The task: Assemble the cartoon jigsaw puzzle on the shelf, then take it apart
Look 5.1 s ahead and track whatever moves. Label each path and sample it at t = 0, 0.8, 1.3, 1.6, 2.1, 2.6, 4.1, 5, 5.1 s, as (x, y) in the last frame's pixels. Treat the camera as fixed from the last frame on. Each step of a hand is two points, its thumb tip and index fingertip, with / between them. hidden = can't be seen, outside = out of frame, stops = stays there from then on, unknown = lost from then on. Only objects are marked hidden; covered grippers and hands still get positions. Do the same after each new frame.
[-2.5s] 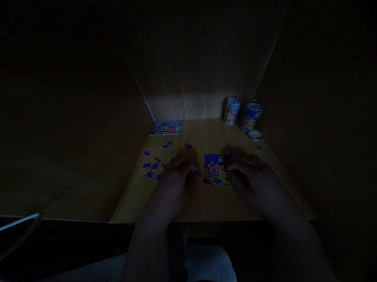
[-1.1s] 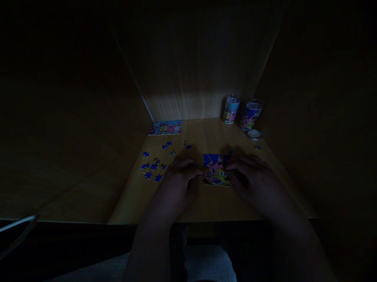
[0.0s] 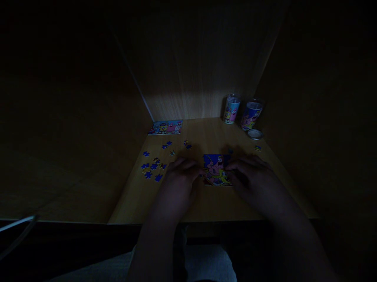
blue patterned jigsaw piece: (157, 161) (157, 161) (157, 161) (157, 161) (157, 161) hidden (180, 162) (195, 168) (196, 169)
left hand: (188, 181)/(206, 178) (185, 169)/(195, 169) (149, 157)/(149, 154) (125, 159)/(127, 157) (139, 172)/(144, 168) (157, 162)/(155, 161) (177, 164)/(178, 166) (190, 166)/(191, 169) (188, 165)/(191, 167)

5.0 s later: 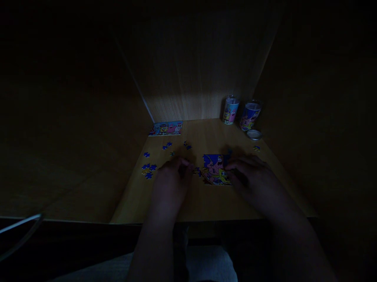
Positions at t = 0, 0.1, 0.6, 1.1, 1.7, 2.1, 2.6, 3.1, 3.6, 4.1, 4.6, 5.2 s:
blue patterned jigsaw piece: (195, 168) (196, 169) (196, 168) (197, 166) (201, 167) stops
left hand: (190, 166)/(191, 169) (188, 166)/(191, 167) (192, 169)/(198, 169) (192, 170)/(197, 169) (195, 170)/(199, 169) (195, 171)/(200, 171) (195, 170)/(202, 171) (195, 174)/(206, 174) (193, 170)/(200, 172) (186, 174)/(194, 175) (155, 180)/(165, 175) (191, 197)/(207, 195)
right hand: (231, 173)/(226, 171) (231, 173)/(226, 172) (231, 173)/(225, 172) (230, 173)/(225, 172) (231, 173)/(226, 172) (231, 174)/(226, 172) (231, 174)/(226, 172) (231, 174)/(226, 172) (231, 173)/(227, 172) (231, 174)/(226, 172) (240, 168)/(232, 165) (262, 163)/(262, 165)

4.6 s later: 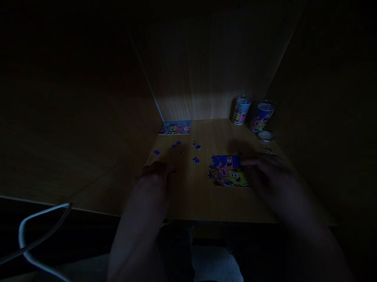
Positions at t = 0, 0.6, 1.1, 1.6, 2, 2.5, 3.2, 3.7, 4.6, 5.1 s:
blue edge jigsaw piece: hidden hidden hidden (223, 176) (215, 179) (212, 181) (213, 182) (214, 182) hidden hidden
left hand: (165, 177)/(175, 172) (201, 195)/(216, 194) (203, 189)/(213, 190) (218, 182)/(220, 179) (212, 175)/(214, 179) (209, 178)/(215, 184) (209, 178)/(213, 181) (205, 175)/(208, 179) (214, 177)/(214, 178) (214, 178)/(213, 179)
right hand: (251, 169)/(242, 166) (274, 166)/(273, 168) (262, 170)/(261, 170) (226, 177)/(224, 177) (221, 180)/(218, 180) (231, 171)/(227, 171) (225, 174)/(223, 173) (225, 174)/(223, 173) (226, 175)/(224, 174) (226, 176)/(227, 176)

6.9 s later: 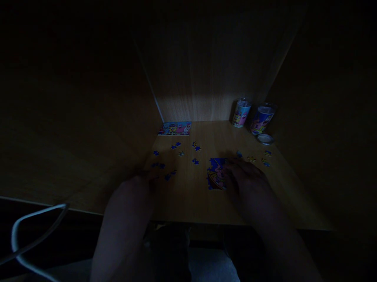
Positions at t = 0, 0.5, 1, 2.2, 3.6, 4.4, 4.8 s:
partly assembled cartoon jigsaw puzzle: (221, 173) (221, 173) (221, 173) (215, 181) stops
right hand: (227, 175)/(222, 169) (227, 174)/(223, 169) (226, 174)/(223, 169) (220, 182)/(216, 179) stops

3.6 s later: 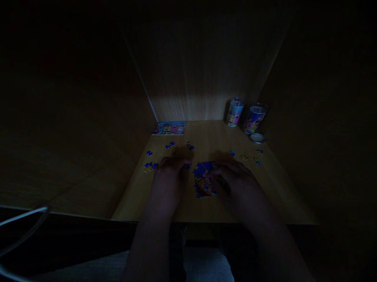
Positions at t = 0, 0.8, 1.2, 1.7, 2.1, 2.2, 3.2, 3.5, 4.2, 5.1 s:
blue jigsaw piece: (188, 165) (190, 165) (194, 166) (194, 164) (195, 166) (195, 166) (196, 165) (196, 165) (187, 167) hidden
left hand: (179, 169)/(190, 163) (185, 167)/(189, 168) (189, 167)/(195, 164) (189, 167)/(195, 163) (190, 168)/(196, 167) (190, 168)/(196, 167) (190, 168)/(197, 165) (191, 168)/(196, 166) (183, 166)/(189, 165) (247, 244)/(273, 260)

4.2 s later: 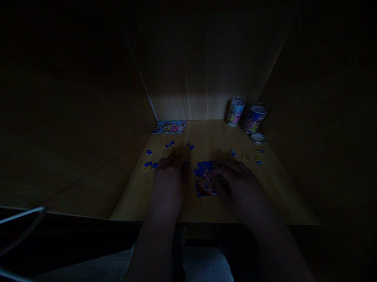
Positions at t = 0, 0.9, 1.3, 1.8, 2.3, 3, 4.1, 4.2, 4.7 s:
blue jigsaw piece: (155, 165) (155, 165) (155, 165) hidden hidden (189, 165) hidden hidden hidden
left hand: (183, 166)/(189, 164) (249, 244)/(274, 261) (170, 179)/(179, 178) (153, 166)/(157, 165) (165, 165)/(167, 164) (185, 166)/(191, 163) (186, 169)/(182, 153) (186, 169)/(181, 153) (186, 166)/(179, 153)

